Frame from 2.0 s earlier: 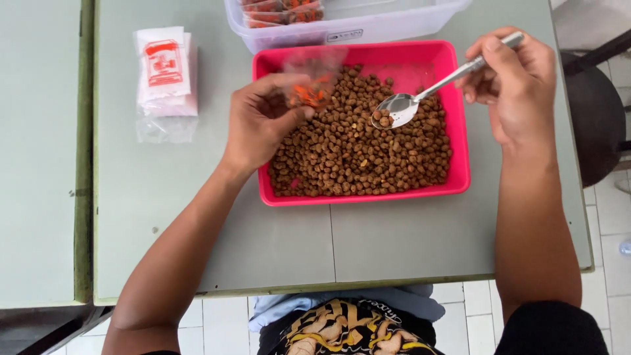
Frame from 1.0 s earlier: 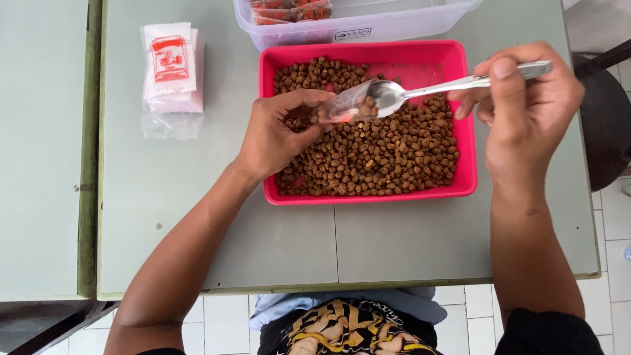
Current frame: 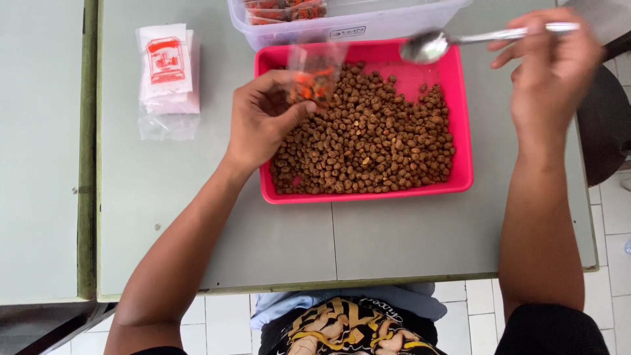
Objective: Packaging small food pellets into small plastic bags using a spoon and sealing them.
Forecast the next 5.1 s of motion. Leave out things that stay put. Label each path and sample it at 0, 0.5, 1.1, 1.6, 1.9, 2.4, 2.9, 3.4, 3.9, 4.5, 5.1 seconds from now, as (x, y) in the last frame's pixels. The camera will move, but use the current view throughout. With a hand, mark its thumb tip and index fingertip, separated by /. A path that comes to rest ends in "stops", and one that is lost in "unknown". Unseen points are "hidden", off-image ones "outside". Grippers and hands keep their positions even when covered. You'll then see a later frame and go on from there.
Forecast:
metal spoon: (483, 37) (423, 91) (385, 123) (404, 100) (415, 91) (418, 83) (423, 80) (455, 62) (438, 74) (459, 46) (386, 120)
small clear plastic bag with orange print: (314, 77) (300, 67) (299, 66) (298, 65) (299, 65) (298, 65) (300, 67) (321, 79) (329, 97) (311, 76) (299, 64)
left hand: (316, 108)/(310, 81) (307, 95)/(300, 77) (307, 95)/(299, 77) (305, 95)/(298, 76) (306, 94)/(298, 77) (305, 94)/(298, 78) (308, 97)/(299, 81) (317, 108)/(313, 82) (318, 115)/(320, 90) (316, 109)/(311, 81) (307, 96)/(302, 78)
right hand: (534, 15)/(520, 29) (444, 65)/(433, 79) (403, 97)/(395, 111) (436, 65)/(422, 83) (447, 58)/(434, 74) (452, 52)/(438, 69) (457, 45)/(446, 66) (515, 30)/(503, 45) (497, 47)/(476, 61) (498, 24)/(478, 36) (400, 97)/(393, 113)

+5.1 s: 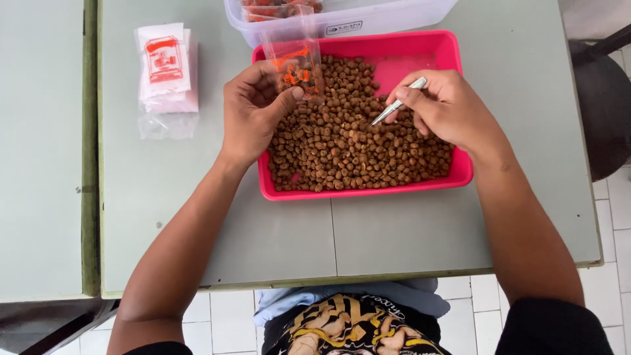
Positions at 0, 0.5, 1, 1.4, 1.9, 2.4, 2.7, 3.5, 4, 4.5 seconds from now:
metal spoon: (385, 114) (398, 97) (428, 79) (422, 52) stops
small clear plastic bag with orange print: (295, 59) (286, 53) (291, 51) (314, 47) outside outside outside outside outside outside
left hand: (304, 91)/(299, 73) (302, 92)/(292, 65) (301, 89)/(295, 58) (318, 86)/(311, 67) outside outside outside outside outside outside
right hand: (398, 91)/(391, 107) (425, 63)/(414, 79) (456, 50)/(467, 46) (458, 37)/(489, 5) outside outside outside outside outside outside

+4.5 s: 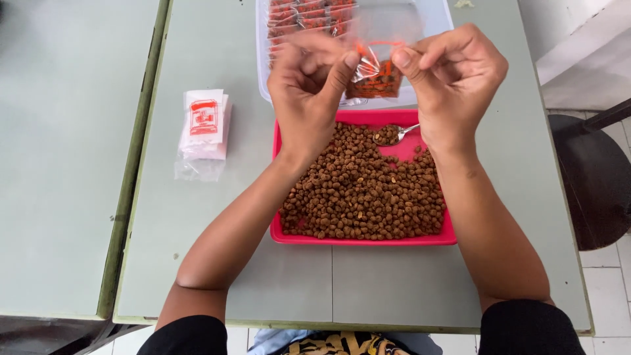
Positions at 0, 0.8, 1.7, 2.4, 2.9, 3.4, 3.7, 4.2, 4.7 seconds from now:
left hand: (353, 56)/(340, 56) (343, 50)/(348, 31) (348, 52)/(338, 52) (344, 52)/(351, 55) (385, 80)/(358, 29) (381, 76)/(354, 27) (378, 84)/(355, 22) (371, 76)/(355, 51) (327, 58)/(312, 41)
right hand: (397, 47)/(422, 64) (389, 50)/(397, 40) (396, 50)/(399, 37) (393, 48)/(399, 55) (403, 41)/(407, 40) (374, 67)/(398, 27) (369, 71)/(397, 36) (369, 80)/(378, 58) (380, 68)/(391, 59)

